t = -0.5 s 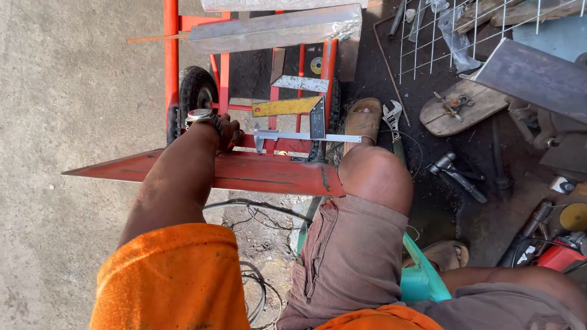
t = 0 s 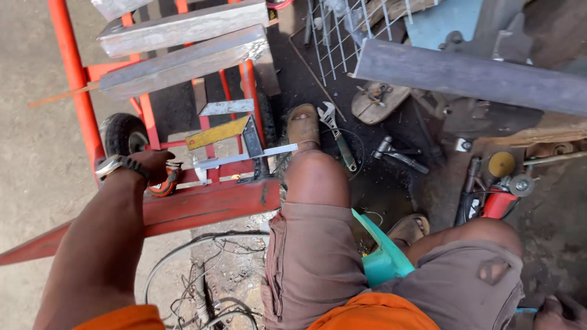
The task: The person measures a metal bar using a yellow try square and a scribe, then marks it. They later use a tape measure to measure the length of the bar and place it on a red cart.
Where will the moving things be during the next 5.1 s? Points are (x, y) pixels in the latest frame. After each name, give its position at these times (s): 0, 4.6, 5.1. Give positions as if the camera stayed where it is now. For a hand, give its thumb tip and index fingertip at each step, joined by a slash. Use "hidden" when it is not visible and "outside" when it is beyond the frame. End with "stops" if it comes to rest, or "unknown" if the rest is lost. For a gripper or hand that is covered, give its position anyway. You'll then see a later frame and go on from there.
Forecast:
left hand: (164, 171)/(172, 154) outside (136, 39)/(131, 29)

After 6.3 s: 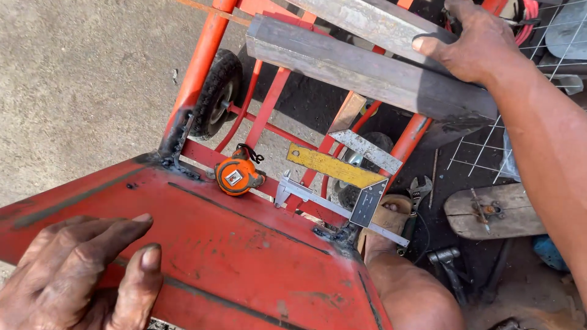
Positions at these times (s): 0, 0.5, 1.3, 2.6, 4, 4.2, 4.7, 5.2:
L-shaped welded angle iron: (381, 23) (390, 28) (407, 37) outside outside outside outside outside
left hand: (148, 242)/(141, 221) (145, 253)/(138, 224) (154, 242)/(149, 231) outside outside outside outside outside

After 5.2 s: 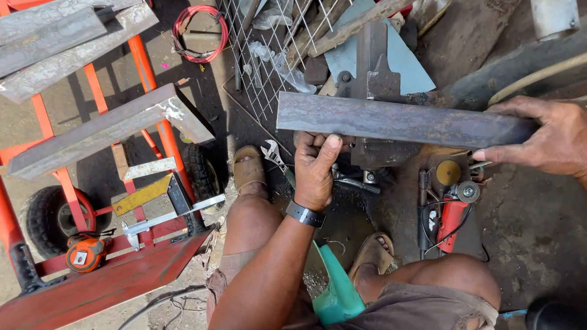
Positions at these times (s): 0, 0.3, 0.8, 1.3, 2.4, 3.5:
L-shaped welded angle iron: (404, 122) (406, 122) (400, 120) (398, 120) (407, 116) (401, 110)
steel vise handle: (349, 174) (349, 174) (349, 174) (349, 174) (349, 170) (327, 170)
left hand: (336, 139)/(332, 131) (337, 142)/(330, 140) (341, 139)/(336, 129) (348, 136)/(342, 133) (330, 157)/(354, 164) (282, 142)/(300, 138)
right hand: (479, 152)/(491, 111) (476, 148)/(484, 105) (469, 144)/(474, 104) (467, 145)/(466, 99) (467, 142)/(470, 100) (465, 141)/(470, 94)

